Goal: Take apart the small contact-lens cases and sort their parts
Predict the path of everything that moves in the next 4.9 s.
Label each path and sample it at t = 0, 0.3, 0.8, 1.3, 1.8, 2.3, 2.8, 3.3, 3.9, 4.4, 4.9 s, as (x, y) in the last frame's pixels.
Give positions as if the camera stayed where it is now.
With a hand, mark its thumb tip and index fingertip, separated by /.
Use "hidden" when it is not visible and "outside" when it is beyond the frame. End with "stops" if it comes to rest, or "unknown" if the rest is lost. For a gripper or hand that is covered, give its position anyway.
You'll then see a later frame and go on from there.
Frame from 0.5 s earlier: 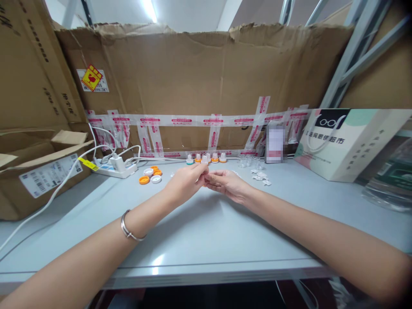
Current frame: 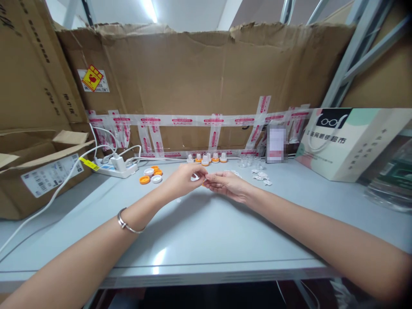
tiny white plastic plug: hidden hidden (206, 178) (207, 179) (209, 178) (191, 175) (181, 173) hidden hidden hidden hidden
contact-lens case with orange cap: (223, 160) (223, 160) (223, 160) (223, 160) (223, 160) (223, 160) (223, 160) (223, 160) (223, 160) (223, 157) (221, 151)
left hand: (203, 178)/(207, 178) (202, 183)/(205, 185) (204, 179)/(206, 178) (204, 182)/(205, 180) (185, 163)/(184, 160) (138, 187)/(141, 188) (138, 189)/(139, 190) (142, 185)/(141, 187) (154, 181)/(153, 183) (153, 179)/(153, 182) (160, 169)/(161, 169)
right hand: (206, 178)/(205, 180) (205, 183)/(204, 184) (208, 176)/(207, 176) (210, 178)/(210, 178) (212, 177)/(209, 173) (190, 173)/(192, 173) (182, 174)/(181, 172) (216, 152)/(217, 154) (238, 157)/(239, 153) (223, 158)/(221, 151) (218, 153)/(219, 146)

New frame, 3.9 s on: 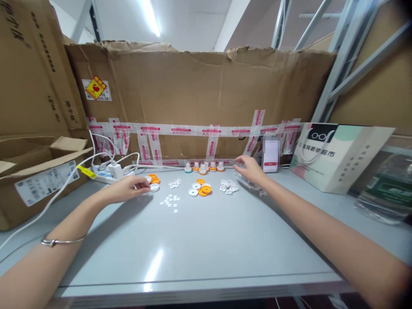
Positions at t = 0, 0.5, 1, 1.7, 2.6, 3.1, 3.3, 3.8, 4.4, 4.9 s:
contact-lens case with orange cap: (221, 168) (219, 166) (218, 160) (205, 190) (208, 198) (210, 205) (208, 206) (202, 206) (201, 209) (200, 201)
clear plastic lens case cup: hidden hidden hidden (211, 179) (209, 184) (213, 190) (211, 190) (209, 192) (207, 191) (225, 162)
white lens basket holder: hidden hidden hidden hidden hidden hidden hidden hidden (204, 200) (200, 192)
left hand: (151, 190)/(150, 192) (150, 189)/(150, 191) (158, 178)/(158, 178) (213, 193)/(216, 193) (208, 195)/(214, 201) (212, 202)/(214, 209) (209, 201)/(212, 211) (212, 210)/(210, 211) (213, 212)/(205, 215) (210, 201)/(204, 206)
right hand: (234, 166)/(235, 163) (220, 167)/(218, 159) (215, 163)/(215, 156) (206, 186)/(211, 180) (209, 185)/(209, 188) (203, 191)/(209, 192) (204, 193)/(206, 193) (198, 198)/(206, 197) (207, 192)/(205, 192) (225, 161)/(227, 158)

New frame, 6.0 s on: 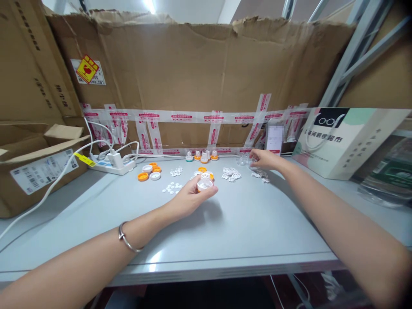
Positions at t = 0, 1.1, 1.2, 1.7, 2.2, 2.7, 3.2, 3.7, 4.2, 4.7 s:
contact-lens case with orange cap: (205, 187) (205, 187) (204, 187) (203, 189) (210, 195) (208, 198) stops
white lens basket holder: (205, 177) (206, 177) (205, 177) (207, 177) (218, 160) (212, 161) (210, 165) (209, 167) (211, 170) (211, 172)
white round cap insert: (205, 185) (205, 184) (204, 184) (203, 187) (210, 192) (209, 195) stops
left hand: (216, 187)/(207, 192) (216, 187)/(208, 191) (216, 187)/(208, 191) (217, 186)/(211, 196) (226, 203)/(220, 197) (224, 207)/(219, 189) (209, 175)/(212, 160) (202, 171)/(212, 163) (203, 177)/(215, 167) (207, 178)/(215, 168)
right hand: (252, 166)/(251, 159) (259, 168)/(254, 170) (260, 168)/(256, 170) (201, 181)/(201, 183) (216, 158)/(215, 159) (215, 168)/(211, 155) (212, 168)/(213, 163) (215, 165)/(209, 163) (214, 168)/(210, 170) (209, 171)/(211, 168)

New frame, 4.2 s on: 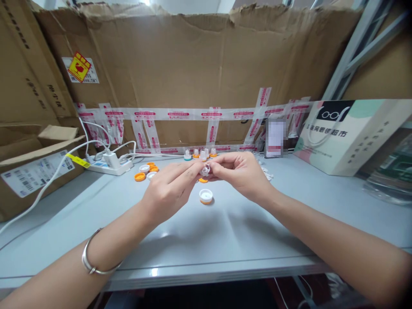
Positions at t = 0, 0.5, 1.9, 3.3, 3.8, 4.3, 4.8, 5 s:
white lens basket holder: (205, 170) (206, 171) (199, 157) (205, 164) (214, 178) (208, 181) (205, 189) (206, 187)
white lens basket lid: hidden (208, 172) (233, 170) hidden hidden hidden hidden hidden
left hand: (197, 177)/(209, 167) (201, 178)/(210, 167) (204, 161)/(206, 149) (195, 174)/(208, 160) (206, 181)/(214, 175) (203, 185)/(211, 181) (202, 193)/(207, 188) (202, 192)/(209, 186)
right hand: (208, 168)/(204, 170) (203, 170)/(206, 168) (236, 174)/(235, 170) (206, 162)/(204, 168) (213, 176)/(212, 180) (209, 180)/(208, 184) (207, 189)/(205, 189) (208, 187)/(207, 188)

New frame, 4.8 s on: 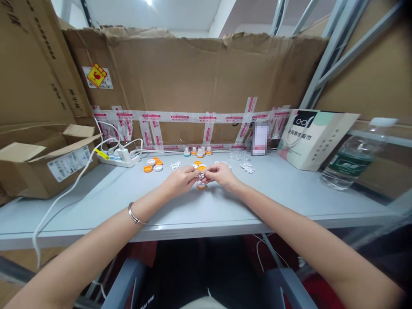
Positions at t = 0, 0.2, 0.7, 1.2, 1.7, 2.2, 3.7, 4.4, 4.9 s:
white lens basket holder: (201, 175) (201, 173) (203, 175) (202, 173) (202, 173) (201, 171) (201, 170) (251, 164) hidden
left hand: (198, 177)/(202, 174) (199, 176)/(203, 173) (200, 179)/(199, 178) (201, 177)/(202, 174) (200, 177)/(203, 174) (200, 174)/(203, 171) (200, 174)/(203, 168) (201, 179)/(203, 174) (202, 188)/(199, 182)
right hand: (202, 174)/(201, 175) (203, 173)/(202, 174) (202, 174)/(200, 176) (204, 170)/(199, 173) (204, 170)/(200, 173) (202, 168)/(199, 172) (201, 169)/(201, 174) (251, 161)/(254, 165) (199, 189)/(200, 179)

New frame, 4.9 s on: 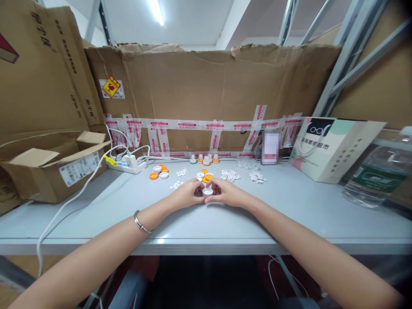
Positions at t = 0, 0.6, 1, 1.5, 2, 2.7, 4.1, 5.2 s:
white round cap insert: (208, 191) (210, 183) (209, 181) (141, 169) (145, 171) (152, 173) stops
small white gasket disc: hidden hidden hidden hidden hidden (209, 192) (183, 189) hidden
left hand: (210, 200)/(206, 193) (208, 199)/(207, 193) (205, 184)/(208, 183) (139, 175)/(138, 174) (167, 168)/(168, 169) (207, 197)/(205, 195) (180, 186)/(180, 187) (208, 200)/(206, 194)
right hand: (206, 200)/(206, 189) (209, 187)/(208, 182) (209, 187)/(206, 178) (210, 194)/(209, 185) (209, 200)/(208, 193) (209, 200)/(210, 196) (210, 200)/(209, 195) (209, 196)/(207, 194)

